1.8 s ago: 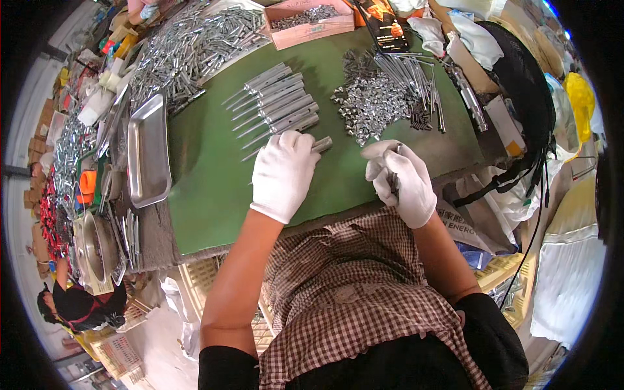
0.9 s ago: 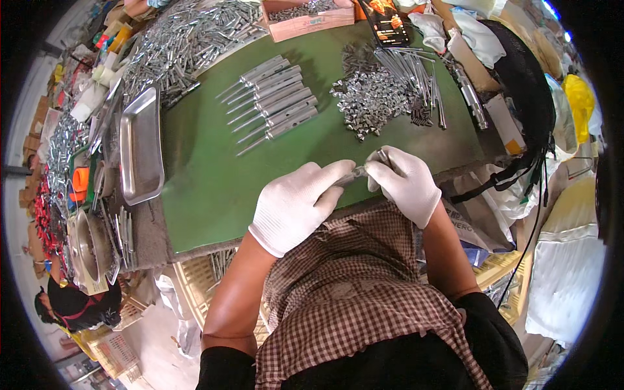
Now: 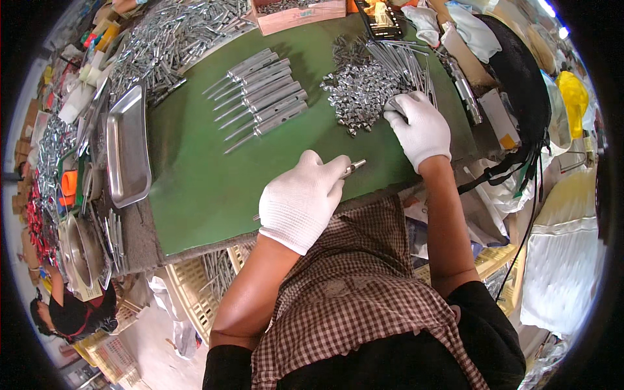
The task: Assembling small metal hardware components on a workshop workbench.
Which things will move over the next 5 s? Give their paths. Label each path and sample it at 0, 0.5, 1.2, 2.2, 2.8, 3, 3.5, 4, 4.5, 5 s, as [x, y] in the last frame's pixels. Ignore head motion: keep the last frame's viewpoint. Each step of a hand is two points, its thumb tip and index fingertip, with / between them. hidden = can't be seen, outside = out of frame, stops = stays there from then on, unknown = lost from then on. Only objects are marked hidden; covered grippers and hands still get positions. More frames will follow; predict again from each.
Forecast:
metal cylinder with thin rod: [347, 171] [347, 170] [348, 170] [356, 177] [362, 171] [365, 170] [361, 180] hidden hidden hidden
metal cylinder with thin rod: [275, 120] [275, 120] [275, 120] [275, 120] [275, 120] [275, 120] [275, 120] [275, 120] [293, 117] [343, 171]
slim metal hand tool: [397, 107] [398, 110] [385, 140] [387, 169] [382, 166] [410, 131] [396, 159] [388, 138] [372, 155] [375, 149]
left hand: [336, 181]/[340, 169] [337, 180]/[341, 168] [336, 180]/[341, 166] [350, 184]/[353, 170] [348, 187]/[356, 165] [351, 183]/[359, 165] [352, 182]/[351, 177] [211, 275]/[202, 260] [287, 122]/[278, 116] [331, 185]/[328, 163]
right hand: [388, 116]/[392, 106] [385, 116]/[387, 106] [376, 148]/[376, 134] [378, 165]/[380, 159] [373, 171]/[379, 161] [429, 109]/[400, 138] [414, 129]/[383, 169] [393, 127]/[376, 128] [366, 138]/[344, 137] [365, 146]/[349, 149]

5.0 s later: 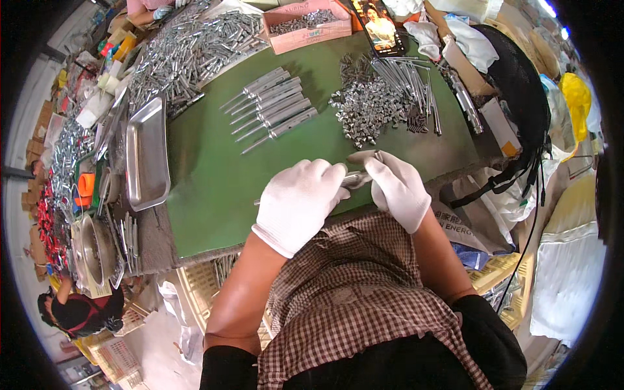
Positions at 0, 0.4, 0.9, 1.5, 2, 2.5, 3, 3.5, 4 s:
metal cylinder with thin rod: [348, 181] [348, 185] [353, 181] [368, 178] stops
slim metal hand tool: [378, 161] [384, 170] [389, 170] [399, 132] [384, 177] [407, 128] [407, 134] [403, 143] [396, 164]
left hand: [338, 196]/[335, 175] [335, 195]/[346, 177] [341, 190]/[351, 175] [351, 191]/[357, 179] stops
right hand: [369, 158]/[355, 162] [369, 176]/[369, 178] [371, 180]/[370, 171] [390, 139]/[397, 130] [377, 181]/[379, 174] [398, 133]/[403, 126] [395, 139]/[403, 133] [397, 146]/[399, 138] [387, 169]/[388, 162]

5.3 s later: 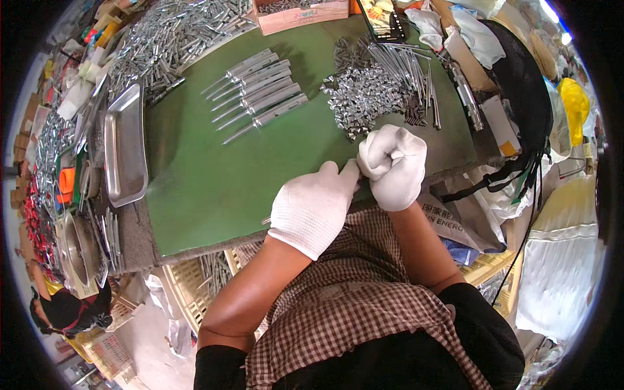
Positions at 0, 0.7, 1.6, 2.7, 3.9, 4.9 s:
metal cylinder with thin rod: [276, 112] [276, 112] [344, 174] [357, 173] stops
slim metal hand tool: [392, 157] [383, 151] [380, 151] [384, 62] [381, 135] [376, 171]
left hand: [345, 186]/[347, 174] [221, 246]/[212, 230] [334, 190]/[334, 162] [336, 186]/[347, 173] [338, 186]/[347, 173] [342, 189]/[350, 172]
right hand: [403, 129]/[383, 166] [393, 130]/[370, 119] [369, 150]/[351, 155] [380, 71]/[391, 70] [378, 140]/[381, 128] [365, 177]/[374, 167]

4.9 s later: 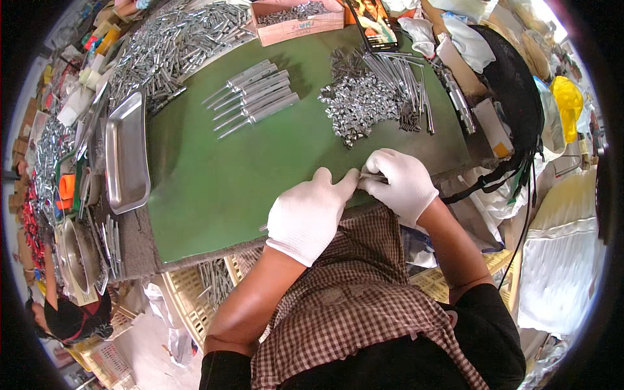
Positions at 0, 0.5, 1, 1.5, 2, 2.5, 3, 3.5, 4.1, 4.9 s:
metal cylinder with thin rod: [269, 110] [269, 110] [269, 110] [269, 110] [269, 110] [292, 133] [344, 184] [343, 182] [358, 178] [358, 179]
slim metal hand tool: [373, 176] [400, 145] [403, 151] [399, 151] [386, 161] [385, 168] [383, 164] [386, 168] [369, 115] [385, 171]
left hand: [342, 194]/[349, 178] [343, 192]/[348, 180] [340, 196]/[349, 181] [342, 187]/[338, 176] [245, 222]/[241, 198] [286, 137]/[280, 128] [334, 196]/[340, 169] [328, 190]/[343, 175] [339, 189]/[348, 175] [343, 192]/[346, 177]
right hand: [363, 183]/[372, 173] [417, 122]/[398, 155] [423, 129]/[400, 166] [419, 129]/[394, 166] [394, 132]/[365, 125] [384, 145]/[362, 147] [374, 161]/[356, 168] [366, 174]/[368, 176] [362, 121]/[369, 116] [372, 171]/[373, 165]

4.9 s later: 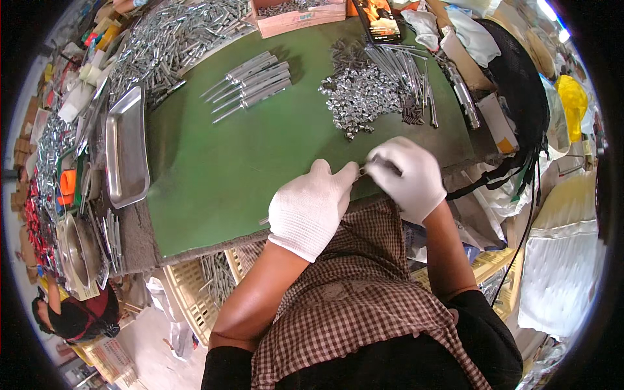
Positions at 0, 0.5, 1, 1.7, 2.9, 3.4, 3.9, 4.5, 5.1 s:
metal cylinder with thin rod: [262, 95] [262, 95] [262, 95] [262, 95] [267, 89] [321, 153] [341, 176] [354, 174] [357, 171]
slim metal hand tool: [387, 165] [387, 135] [378, 168] [400, 139] [374, 159] [374, 150] [386, 160] [401, 118] [387, 136]
left hand: [344, 186]/[347, 171] [343, 184]/[346, 170] [345, 185]/[348, 169] [341, 185]/[349, 171] [265, 101]/[258, 90] [310, 169]/[308, 152] [327, 186]/[336, 164] [336, 185]/[346, 172] [341, 184]/[347, 170]
right hand: [374, 165]/[375, 159] [381, 139]/[382, 131] [372, 173]/[374, 166] [413, 115]/[394, 155] [371, 134]/[352, 136] [369, 144]/[351, 143] [366, 165]/[367, 172] [387, 120]/[385, 116] [374, 138]/[369, 128]

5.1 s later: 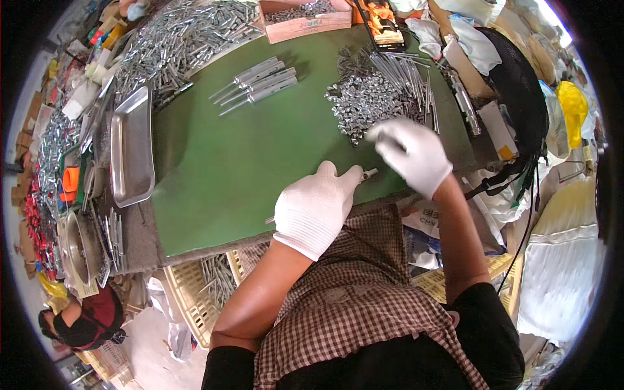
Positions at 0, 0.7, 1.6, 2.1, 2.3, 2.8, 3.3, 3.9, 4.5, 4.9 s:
metal cylinder with thin rod: [268, 92] [268, 92] [268, 92] [268, 92] [268, 92] [268, 92] [268, 92] [268, 92] [288, 102] [352, 169]
slim metal hand tool: [392, 142] [407, 123] [379, 181] [379, 178] [383, 178] [410, 139] [399, 162] [381, 152] [377, 162] [382, 154]
left hand: [346, 189]/[352, 175] [350, 188]/[355, 176] [349, 190]/[353, 176] [348, 191]/[353, 175] [349, 192]/[357, 174] [352, 189]/[357, 171] [353, 187]/[351, 174] [219, 283]/[209, 269] [285, 109]/[280, 99] [335, 186]/[339, 160]
right hand: [379, 144]/[375, 135] [389, 124]/[397, 123] [378, 181]/[377, 174] [376, 180]/[376, 171] [374, 181]/[378, 173] [426, 116]/[405, 153] [413, 133]/[395, 174] [384, 133]/[367, 134] [371, 140]/[351, 134] [374, 148]/[352, 154]

